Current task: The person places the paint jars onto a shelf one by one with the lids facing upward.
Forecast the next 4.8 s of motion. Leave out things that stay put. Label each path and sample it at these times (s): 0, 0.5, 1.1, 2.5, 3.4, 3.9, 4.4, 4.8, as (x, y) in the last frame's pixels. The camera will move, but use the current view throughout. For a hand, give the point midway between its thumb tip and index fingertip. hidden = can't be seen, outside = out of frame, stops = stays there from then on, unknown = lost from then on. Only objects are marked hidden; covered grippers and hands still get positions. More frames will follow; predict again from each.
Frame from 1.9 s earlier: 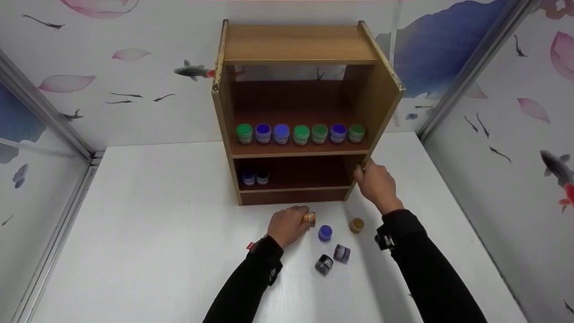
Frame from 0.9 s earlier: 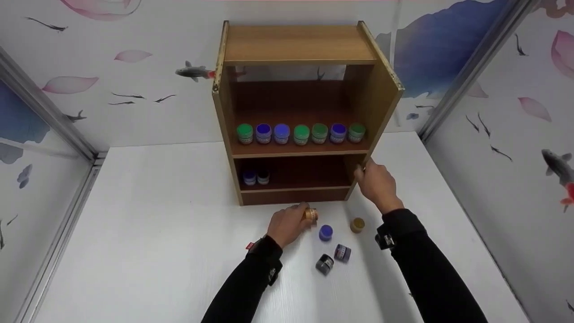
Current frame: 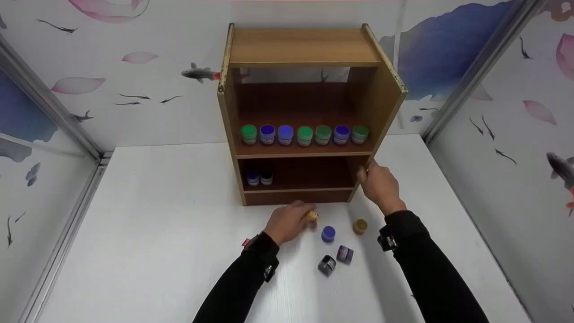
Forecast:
orange-yellow paint jar: (311, 217) (308, 213) (303, 201) hidden hidden (281, 177) stops
left hand: (318, 213) (315, 212) (311, 199) (289, 176) (290, 178) (293, 172) (309, 192) (328, 220)

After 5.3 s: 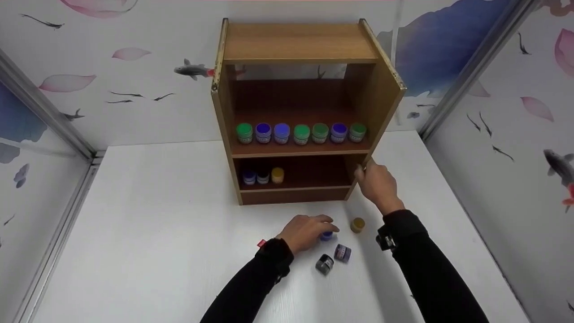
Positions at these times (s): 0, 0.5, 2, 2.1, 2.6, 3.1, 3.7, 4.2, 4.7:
blue paint jar: (326, 234) (325, 233) (319, 227) (316, 227) (316, 229) (317, 230) (316, 227) (314, 222) (313, 213)
left hand: (332, 231) (333, 231) (326, 221) (322, 222) (323, 226) (325, 227) (323, 223) (321, 219) (321, 210)

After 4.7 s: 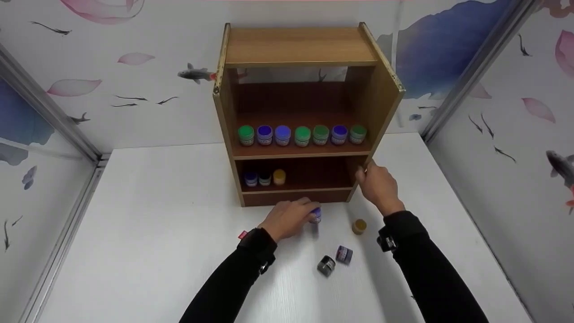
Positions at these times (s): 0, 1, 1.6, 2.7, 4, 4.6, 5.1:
blue paint jar: (315, 214) (302, 181) (299, 177) stops
left hand: (322, 211) (309, 180) (305, 175) (304, 172) (336, 255) (338, 266) (336, 264)

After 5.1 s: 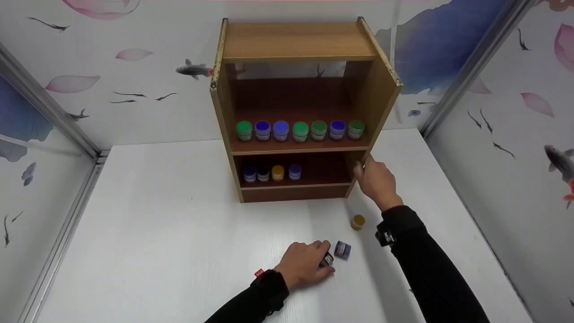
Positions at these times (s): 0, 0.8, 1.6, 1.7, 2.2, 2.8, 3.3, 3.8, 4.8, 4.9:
black paint jar: (326, 260) (322, 258) (322, 256) (322, 254) (320, 244) (318, 233) (320, 222) (323, 187) hidden hidden
left hand: (334, 259) (326, 258) (324, 258) (324, 257) (325, 242) (324, 225) (328, 216) (330, 184) (322, 172) (323, 170)

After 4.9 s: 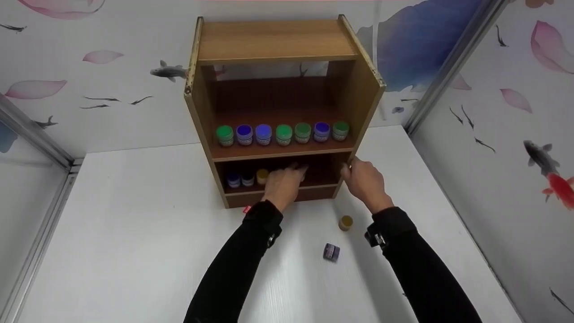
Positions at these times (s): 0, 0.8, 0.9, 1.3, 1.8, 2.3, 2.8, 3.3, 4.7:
dark purple paint jar: (331, 253) (331, 253) (331, 253) (331, 253) (331, 253) (331, 253) (330, 253) (330, 246) (325, 223)
left hand: (309, 173) (247, 188) (233, 188) (221, 180) (223, 173) stops
right hand: (349, 168) (352, 169) (355, 172) (354, 192) (337, 231) (333, 249) (334, 255) (333, 248) (326, 222)

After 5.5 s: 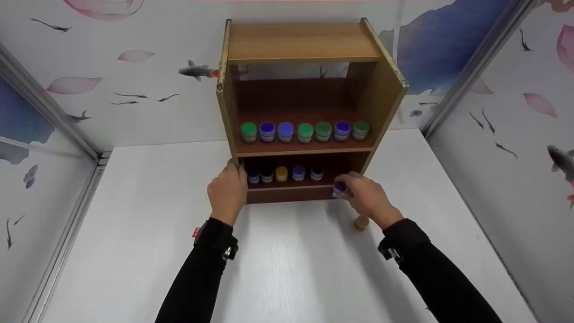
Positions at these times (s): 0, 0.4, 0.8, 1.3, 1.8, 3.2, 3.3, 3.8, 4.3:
dark purple paint jar: (339, 189) (334, 178) (333, 175) stops
right hand: (340, 190) (336, 175) (334, 171) (333, 169) (332, 168) (370, 212) (373, 214) (364, 219) (365, 222)

